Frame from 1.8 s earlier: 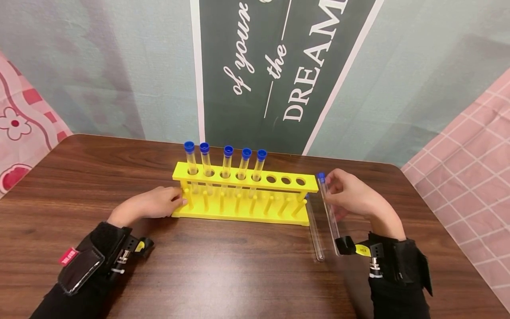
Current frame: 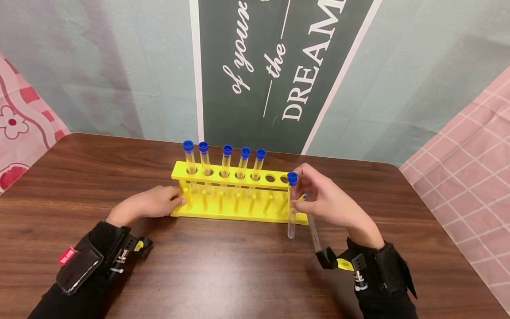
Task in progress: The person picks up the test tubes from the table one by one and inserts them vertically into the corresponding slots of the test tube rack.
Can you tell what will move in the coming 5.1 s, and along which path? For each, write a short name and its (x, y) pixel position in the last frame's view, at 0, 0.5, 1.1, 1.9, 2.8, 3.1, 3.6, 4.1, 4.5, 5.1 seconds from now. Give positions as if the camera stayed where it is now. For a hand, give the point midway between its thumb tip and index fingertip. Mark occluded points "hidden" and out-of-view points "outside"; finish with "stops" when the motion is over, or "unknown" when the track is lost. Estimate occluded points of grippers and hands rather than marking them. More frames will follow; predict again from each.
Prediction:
clear test tube with blue cap: (292, 206) (282, 205) (277, 208) (272, 207) (278, 201) (280, 198) (282, 192) (280, 187) (284, 182) (283, 163)
right hand: (297, 196) (290, 199) (283, 203) (279, 202) (284, 194) (288, 190) (290, 183) (288, 178) (291, 173) (293, 153)

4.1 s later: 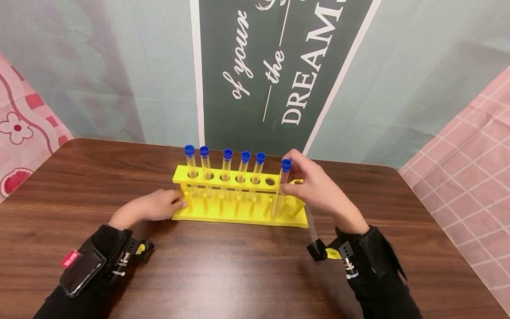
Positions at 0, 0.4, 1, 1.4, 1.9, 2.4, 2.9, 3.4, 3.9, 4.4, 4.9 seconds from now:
clear test tube with blue cap: (280, 190) (283, 184) (282, 166) (284, 158) (282, 153) (279, 158) (275, 172) (273, 179) stops
right hand: (287, 180) (290, 176) (292, 157) (294, 147) (292, 142) (288, 149) (283, 162) (281, 169) (281, 170) (282, 174) (286, 178)

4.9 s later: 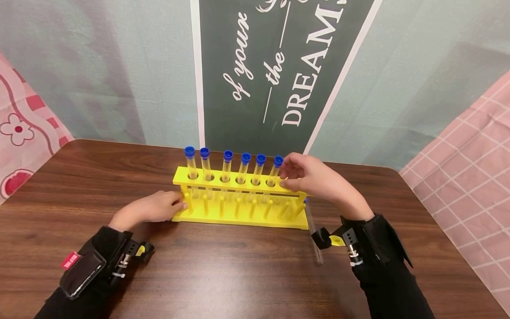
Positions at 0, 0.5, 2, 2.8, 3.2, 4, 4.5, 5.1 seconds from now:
right hand: (287, 180) (298, 184) (322, 199) (316, 206) (314, 208) (315, 212) (315, 213) (316, 209)

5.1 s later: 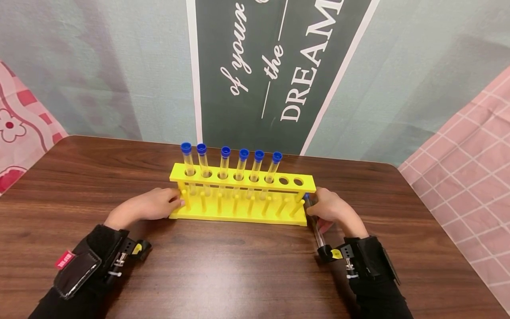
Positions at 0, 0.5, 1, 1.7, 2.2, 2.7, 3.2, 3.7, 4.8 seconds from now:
clear test tube with blue cap: (316, 227) (318, 224) (323, 218) (324, 212) (320, 210) (312, 209) (306, 210) (305, 210) (300, 209)
right hand: (316, 206) (319, 204) (325, 199) (330, 197) (324, 198) (321, 202) (316, 207) (314, 206) (308, 206)

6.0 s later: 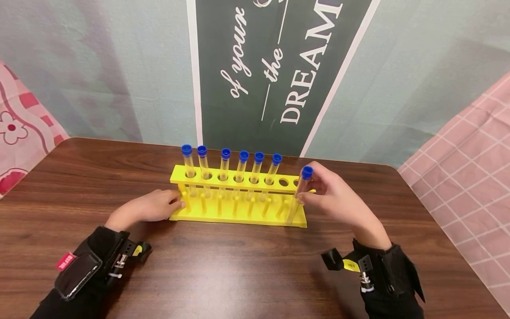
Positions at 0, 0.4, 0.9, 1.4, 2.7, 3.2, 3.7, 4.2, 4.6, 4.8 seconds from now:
clear test tube with blue cap: (297, 197) (296, 194) (298, 187) (296, 171) (293, 162) (289, 173) (286, 179) (284, 182) stops
right hand: (306, 193) (304, 190) (305, 181) (303, 165) (301, 153) (299, 164) (298, 170) (296, 173) stops

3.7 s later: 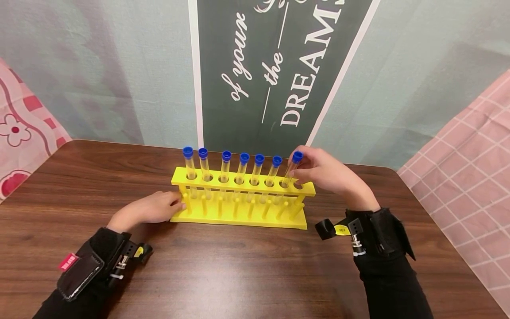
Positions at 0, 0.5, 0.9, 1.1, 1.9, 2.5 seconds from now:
right hand: (298, 172) (296, 175) (295, 174) (297, 176) (318, 184) unknown

